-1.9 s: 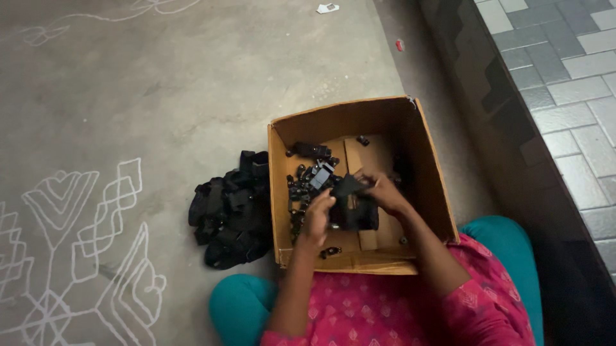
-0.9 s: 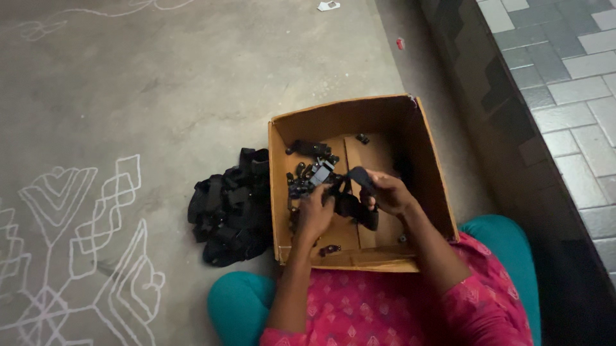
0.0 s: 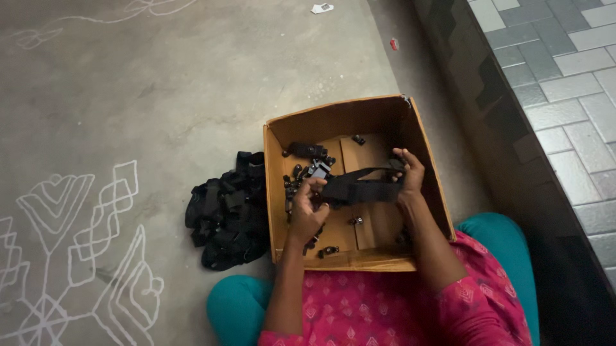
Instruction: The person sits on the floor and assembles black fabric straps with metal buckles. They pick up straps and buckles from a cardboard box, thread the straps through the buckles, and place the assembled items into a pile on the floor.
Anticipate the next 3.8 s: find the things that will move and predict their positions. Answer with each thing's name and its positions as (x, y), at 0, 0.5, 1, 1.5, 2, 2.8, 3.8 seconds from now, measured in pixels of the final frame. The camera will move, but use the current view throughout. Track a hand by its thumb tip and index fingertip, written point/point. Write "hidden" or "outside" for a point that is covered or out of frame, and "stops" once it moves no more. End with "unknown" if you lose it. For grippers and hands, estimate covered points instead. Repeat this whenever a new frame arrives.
black fabric strap: (359, 187) (296, 170) (238, 194) (239, 187) stops
black plastic clamp bracket: (306, 151) (306, 151) (306, 151) (306, 151) (306, 151) (303, 151) (332, 163)
left hand: (327, 205)/(327, 184) (296, 188)/(280, 184) (239, 191)/(242, 191) (258, 199)/(255, 195) (273, 188)/(266, 177) (277, 193)/(277, 183) (281, 199)/(278, 192)
right hand: (405, 148)/(394, 151) (361, 177)/(358, 175) (356, 195)/(351, 190) (356, 199)/(350, 194) (354, 199)/(349, 194) (320, 156)/(321, 146) (351, 156)/(343, 165)

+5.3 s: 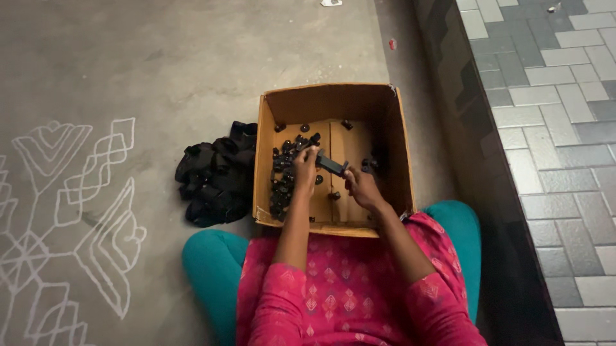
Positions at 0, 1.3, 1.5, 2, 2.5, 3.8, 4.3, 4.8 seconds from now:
right hand: (346, 171)/(346, 179) (352, 168)/(348, 170) (348, 174)/(349, 169) (355, 167)/(352, 171) stops

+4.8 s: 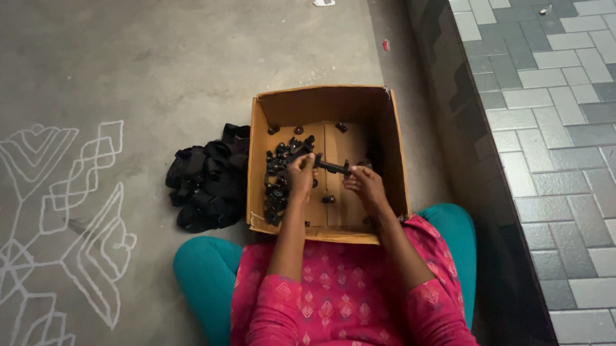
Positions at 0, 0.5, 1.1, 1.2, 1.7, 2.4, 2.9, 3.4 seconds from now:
right hand: (354, 171)/(351, 172) (360, 169)/(359, 166) (358, 171)/(354, 171) (356, 171)/(353, 171) (354, 172)/(351, 173) (360, 174)/(361, 168) stops

